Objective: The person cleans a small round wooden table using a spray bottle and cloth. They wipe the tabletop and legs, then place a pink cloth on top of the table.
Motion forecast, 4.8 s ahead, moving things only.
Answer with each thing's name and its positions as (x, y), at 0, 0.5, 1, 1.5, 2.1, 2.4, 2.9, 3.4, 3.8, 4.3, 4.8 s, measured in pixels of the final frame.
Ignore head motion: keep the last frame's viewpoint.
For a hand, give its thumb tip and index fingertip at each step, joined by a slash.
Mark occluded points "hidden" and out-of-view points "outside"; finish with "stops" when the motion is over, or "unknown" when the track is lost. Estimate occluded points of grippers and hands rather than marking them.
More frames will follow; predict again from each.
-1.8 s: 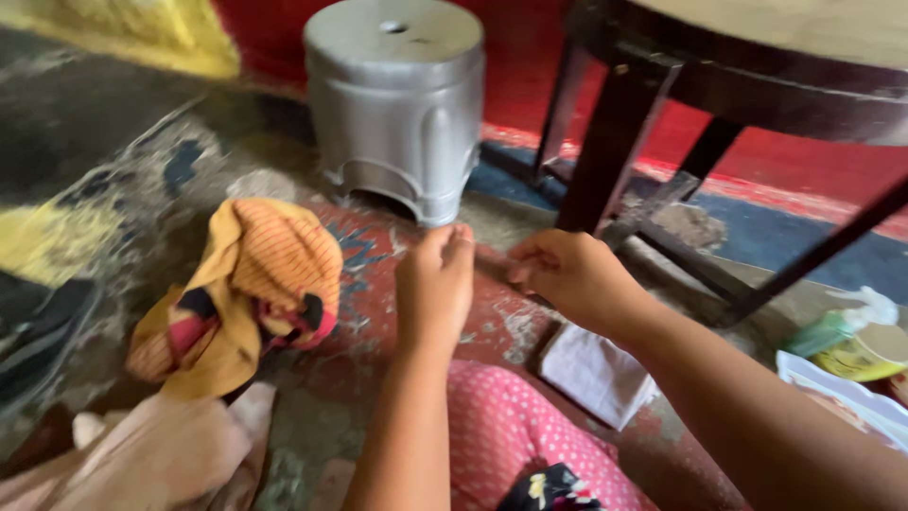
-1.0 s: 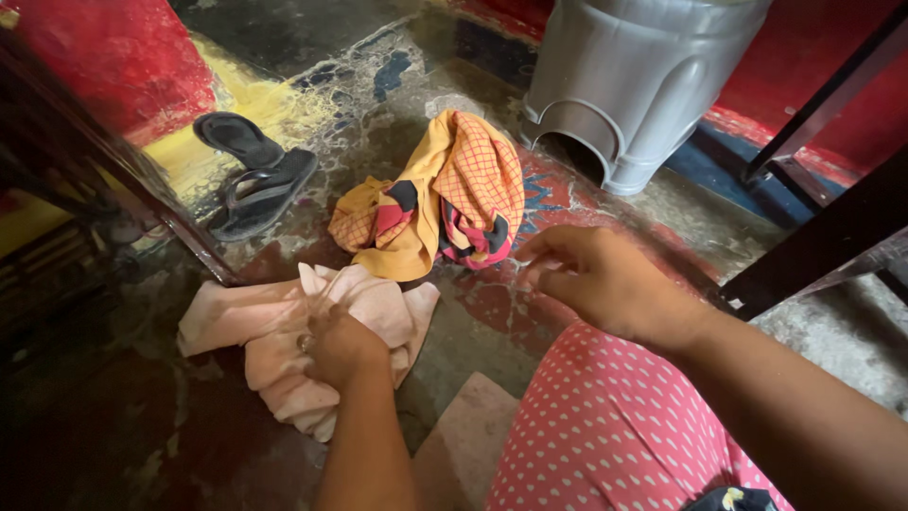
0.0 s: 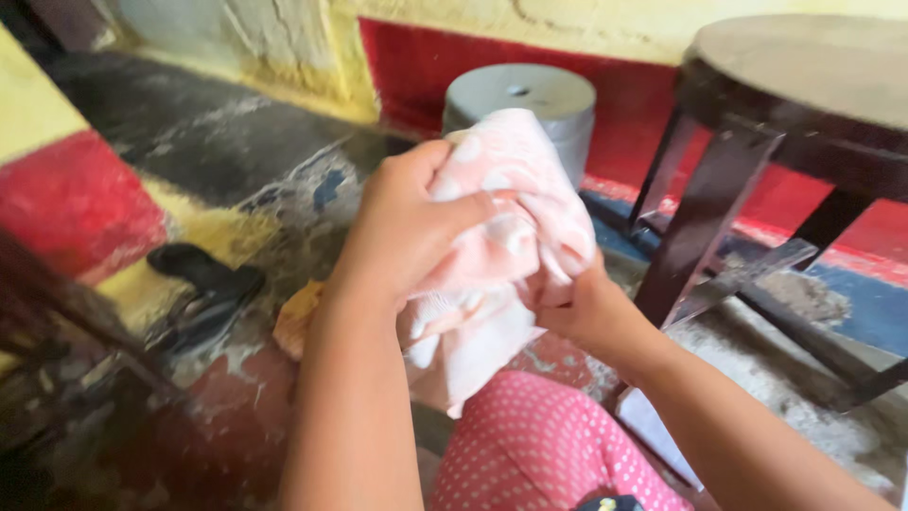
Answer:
pink patterned cloth: (497, 255) (805, 277) outside (862, 343) (903, 305) (904, 331) outside outside outside outside outside
left hand: (500, 202)/(484, 162) (619, 229)/(564, 167) (603, 172)/(601, 153) (716, 179)/(718, 203) (817, 303)/(773, 287) (845, 191)/(827, 213) (881, 333)/(831, 281) (753, 218)/(778, 209) outside/(867, 215) (794, 371)/(761, 348) (812, 246)/(793, 230)
right hand: (528, 313)/(552, 237) (884, 231)/(880, 202) outside (791, 310)/(818, 257) (883, 247)/(863, 236) (799, 304)/(845, 237) outside (870, 284)/(860, 217) (866, 267)/(882, 229) outside (859, 378)/outside

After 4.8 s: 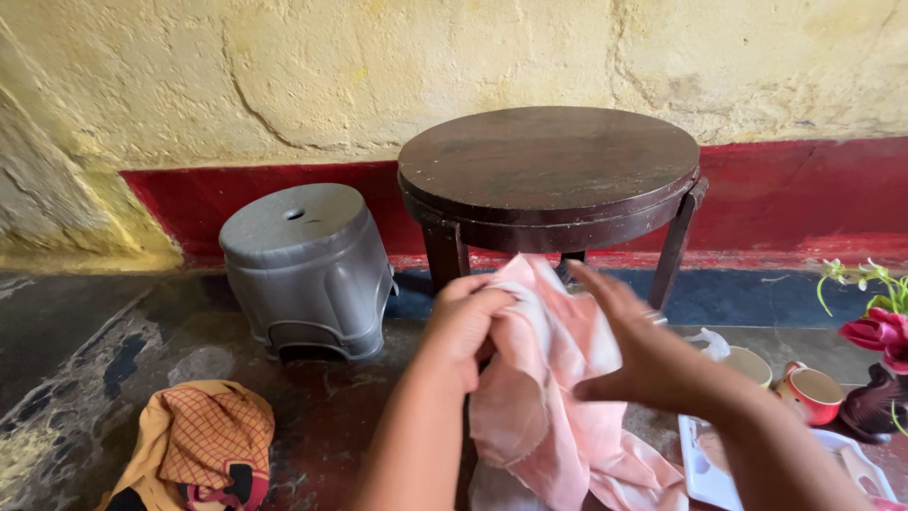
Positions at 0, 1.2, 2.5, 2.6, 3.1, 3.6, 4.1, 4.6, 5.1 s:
pink patterned cloth: (550, 390) (611, 400) (645, 217) (650, 201) (677, 311) (632, 214) (569, 212) (555, 254) (590, 228)
left hand: (515, 297)/(512, 279) (595, 317)/(556, 273) (512, 167)/(499, 140) (472, 180)/(466, 165) (507, 97)/(513, 98) (553, 176)/(522, 144) (244, 84)/(273, 126) (222, 58)/(270, 103) (223, 102)/(268, 139)
right hand: (580, 384)/(591, 265) (587, 301)/(588, 266) outside outside (635, 121)/(619, 23) outside outside outside/(889, 6) (802, 62)/outside

